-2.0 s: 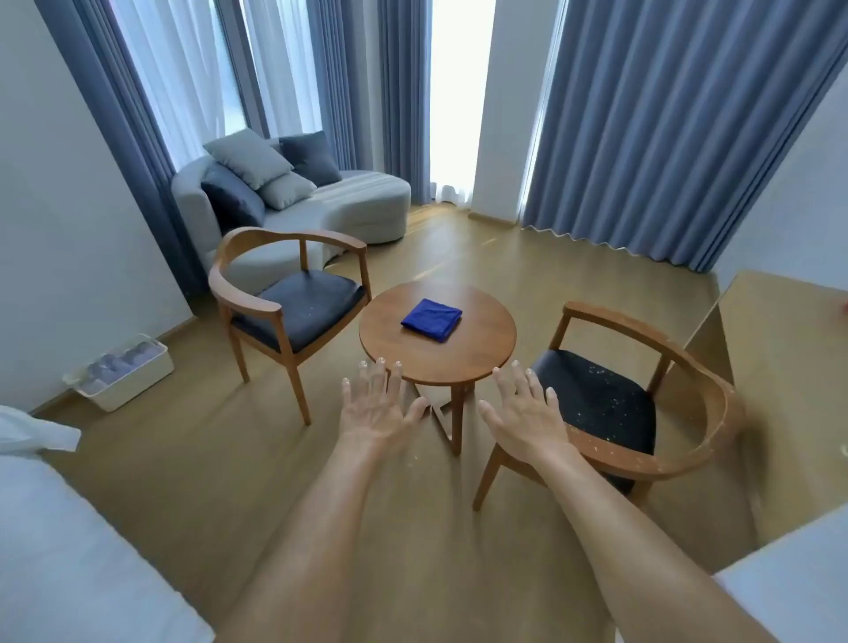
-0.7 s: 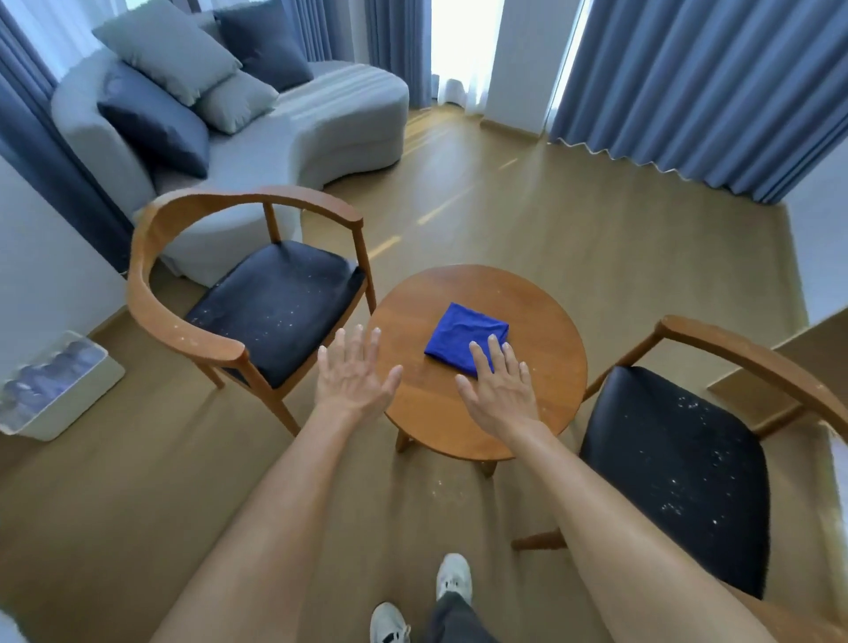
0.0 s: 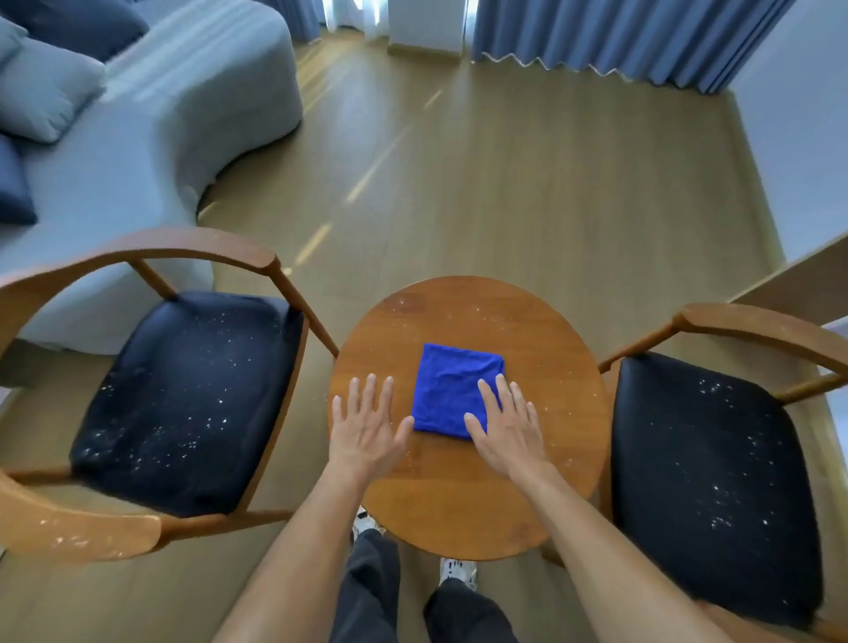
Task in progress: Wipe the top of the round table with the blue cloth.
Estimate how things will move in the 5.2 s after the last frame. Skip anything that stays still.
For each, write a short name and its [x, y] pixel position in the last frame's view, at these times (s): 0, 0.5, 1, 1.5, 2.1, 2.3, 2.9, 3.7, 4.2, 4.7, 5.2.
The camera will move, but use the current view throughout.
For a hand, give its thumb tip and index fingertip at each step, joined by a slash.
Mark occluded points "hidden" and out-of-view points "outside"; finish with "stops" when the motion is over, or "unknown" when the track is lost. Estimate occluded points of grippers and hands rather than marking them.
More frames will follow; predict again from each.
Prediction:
blue cloth: [457, 390] [457, 390] [458, 396] [454, 410] [454, 425] [468, 423] [584, 424] [535, 423] [567, 373] [584, 420] [529, 456]
left hand: [410, 410]/[386, 371] [428, 398]/[418, 371] [425, 359]/[430, 341] [407, 405]/[422, 404] [394, 400]/[401, 391] [407, 398]/[414, 385] [466, 426]/[456, 372] [459, 427]/[454, 369] [474, 425]/[469, 365] stops
right hand: [469, 411]/[485, 376] [451, 383]/[460, 356] [496, 389]/[493, 363] [502, 428]/[489, 416] [454, 446]/[449, 410] [443, 424]/[465, 402] [569, 399]/[596, 391] [513, 412]/[533, 390] [549, 361]/[568, 341] [565, 407]/[577, 383] [511, 456]/[508, 424]

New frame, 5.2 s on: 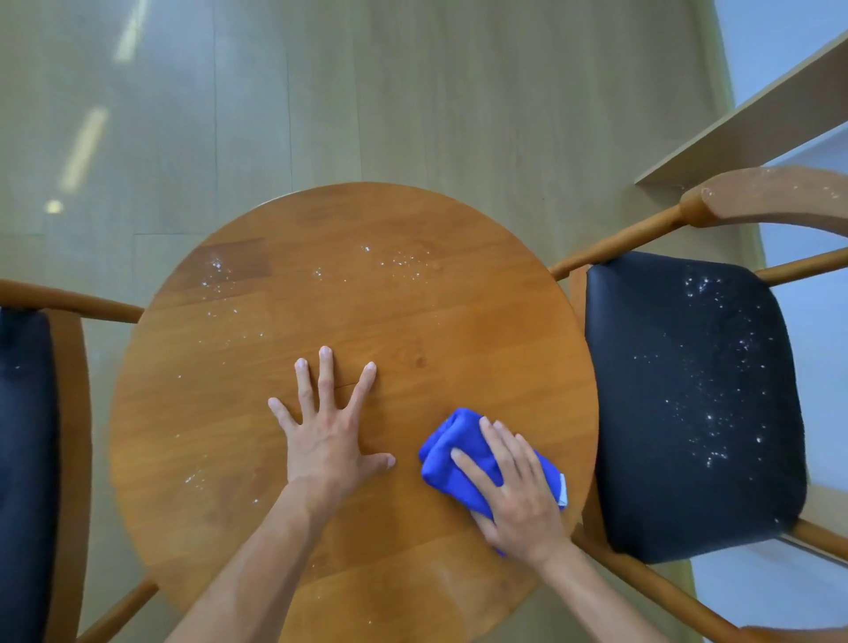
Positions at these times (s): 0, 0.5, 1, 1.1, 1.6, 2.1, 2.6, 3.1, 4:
blue cloth: [490, 475] [428, 345] [389, 246] [352, 266] [412, 280] [350, 299] [187, 320] [352, 315] [129, 457]
left hand: [398, 454]/[368, 356] [394, 454]/[367, 356] [394, 450]/[365, 356] [393, 451]/[364, 357] [392, 448]/[366, 354] [394, 291]/[364, 239] [219, 315]/[215, 271] [386, 316]/[403, 287] [170, 437]/[172, 398]
right hand: [465, 487]/[453, 444] [403, 353]/[401, 305] [357, 246]/[378, 199] [324, 277]/[329, 224] [380, 282]/[416, 237] [440, 336]/[453, 300] [439, 336]/[454, 298] [441, 336]/[456, 299] [414, 417]/[425, 375]

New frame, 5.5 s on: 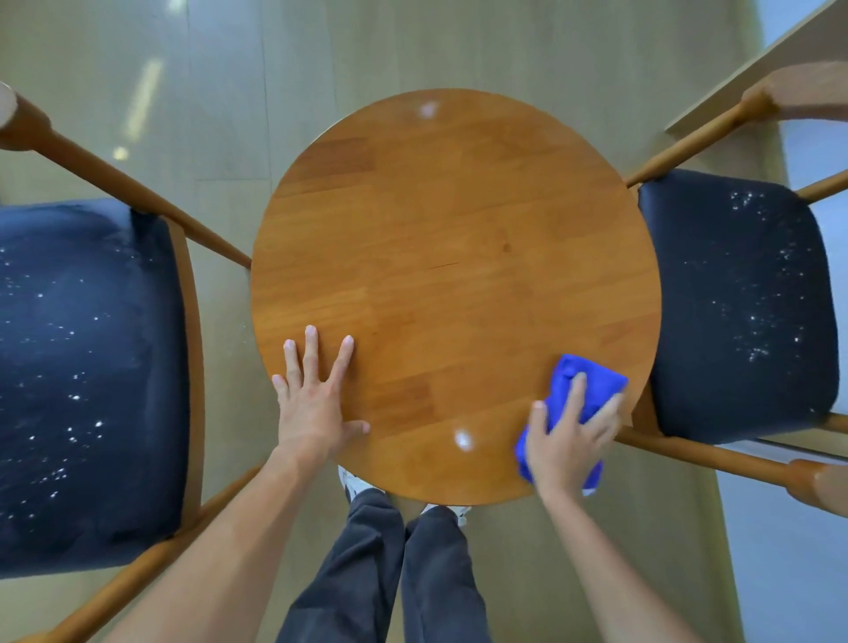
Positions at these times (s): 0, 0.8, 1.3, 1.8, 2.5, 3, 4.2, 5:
blue cloth: [571, 423] [449, 438] [635, 296] [576, 280] [490, 161] [365, 162] [423, 305] [386, 417]
left hand: [368, 419]/[345, 333] [369, 421]/[343, 334] [485, 320]/[446, 243] [485, 300]/[423, 226] [484, 296]/[422, 225] [415, 303]/[350, 238] [467, 312]/[458, 271] [424, 439]/[442, 399]
right hand: [542, 402]/[575, 378] [417, 444]/[423, 402] [608, 289]/[621, 256] [558, 294]/[543, 257] [480, 174]/[465, 141] [341, 180]/[330, 128] [499, 284]/[499, 258] [503, 289]/[502, 256]

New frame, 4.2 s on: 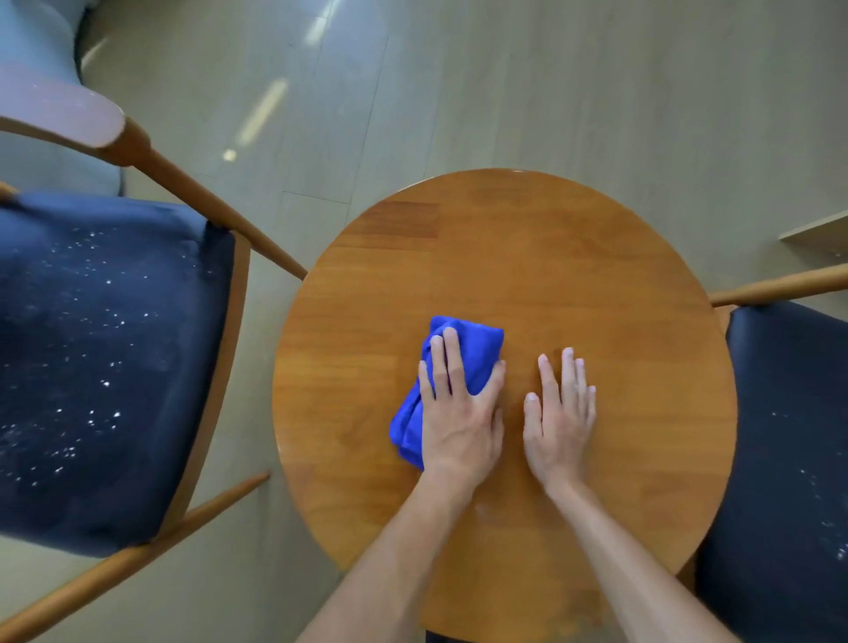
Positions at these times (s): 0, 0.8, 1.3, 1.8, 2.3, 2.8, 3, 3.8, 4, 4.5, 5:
blue cloth: [447, 392] [374, 505] [343, 480] [309, 385] [471, 610] [461, 597] [483, 598] [581, 591] [671, 509] [628, 513] [633, 272]
left hand: [492, 414]/[494, 366] [408, 543]/[439, 505] [376, 514]/[398, 471] [336, 404]/[351, 363] [497, 602]/[495, 536] [392, 478]/[367, 419] [413, 483]/[379, 414] [509, 509]/[466, 411] [506, 508]/[466, 411] [548, 420]/[504, 327] [552, 401]/[513, 309]
right hand: [536, 393]/[544, 360] [539, 398]/[548, 360] [540, 397]/[550, 359] [538, 397]/[548, 359] [525, 451]/[531, 408] [419, 602]/[425, 549] [464, 607]/[443, 571] [552, 592]/[544, 551] [644, 504]/[652, 459] [602, 517]/[602, 471] [604, 260]/[647, 228]

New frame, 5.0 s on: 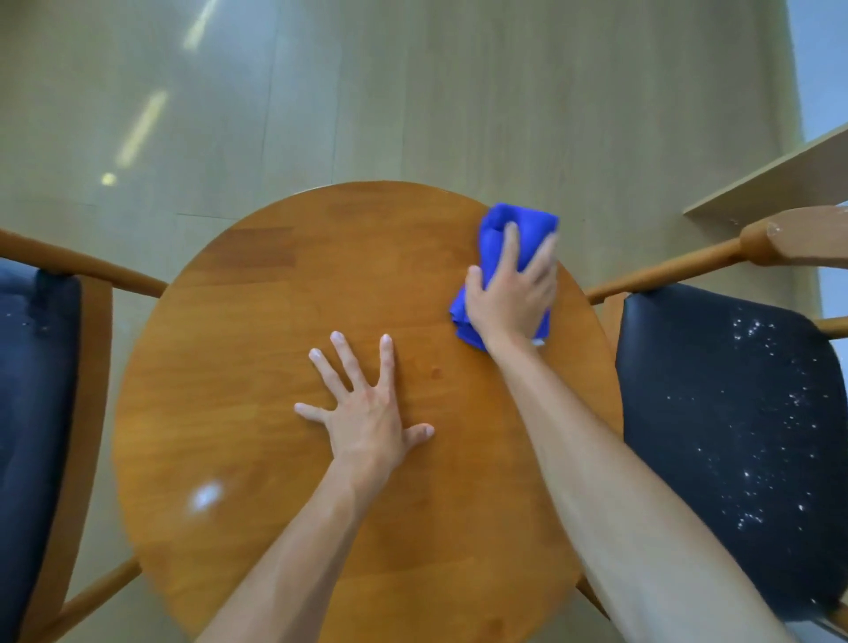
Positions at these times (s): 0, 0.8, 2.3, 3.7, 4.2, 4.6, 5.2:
blue cloth: [507, 277] [523, 408] [350, 249] [231, 472] [323, 491] [117, 462] [194, 462]
left hand: [437, 424]/[384, 333] [421, 431]/[380, 339] [269, 459]/[184, 383] [191, 435]/[140, 372] [375, 485]/[387, 435] [164, 428]/[133, 379] [246, 447]/[238, 392]
right hand: [478, 267]/[516, 230] [495, 382]/[545, 370] [337, 261]/[340, 214] [249, 475]/[258, 420] [418, 451]/[424, 410] stops

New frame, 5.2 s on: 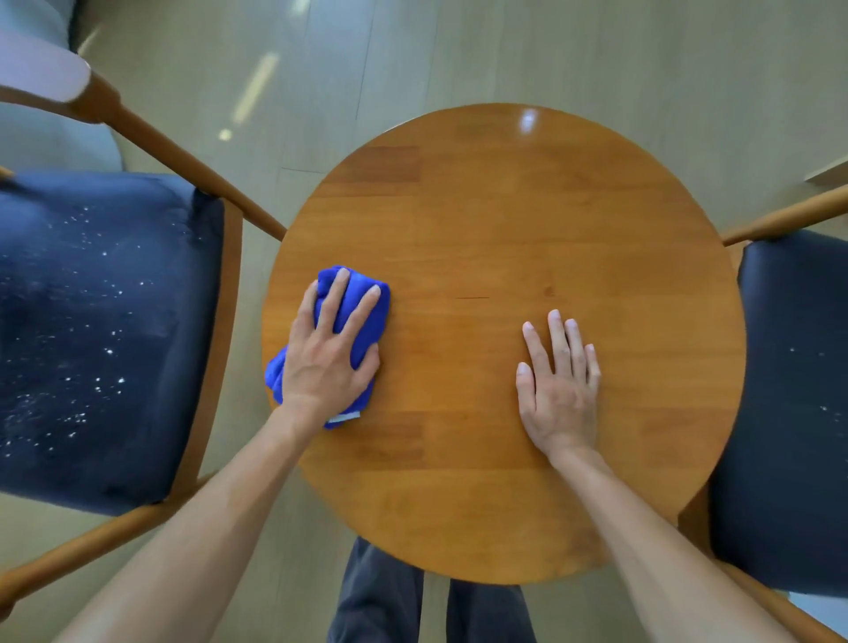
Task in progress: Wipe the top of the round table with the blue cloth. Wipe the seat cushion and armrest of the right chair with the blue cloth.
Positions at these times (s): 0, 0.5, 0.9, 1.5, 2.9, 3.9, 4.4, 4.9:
blue cloth: [330, 346] [523, 464] [572, 429] [564, 457] [690, 476] outside outside [817, 360]
left hand: [371, 340]/[368, 289] [583, 470]/[591, 421] [518, 445]/[523, 396] [474, 445]/[448, 378] [595, 511]/[542, 404] outside outside/[838, 342] [773, 350]/[770, 304]
right hand: [528, 362]/[532, 325] [607, 389]/[601, 350] [615, 435]/[628, 399] [534, 462]/[540, 415] [672, 531]/[658, 459] outside outside [767, 372]/[804, 323]

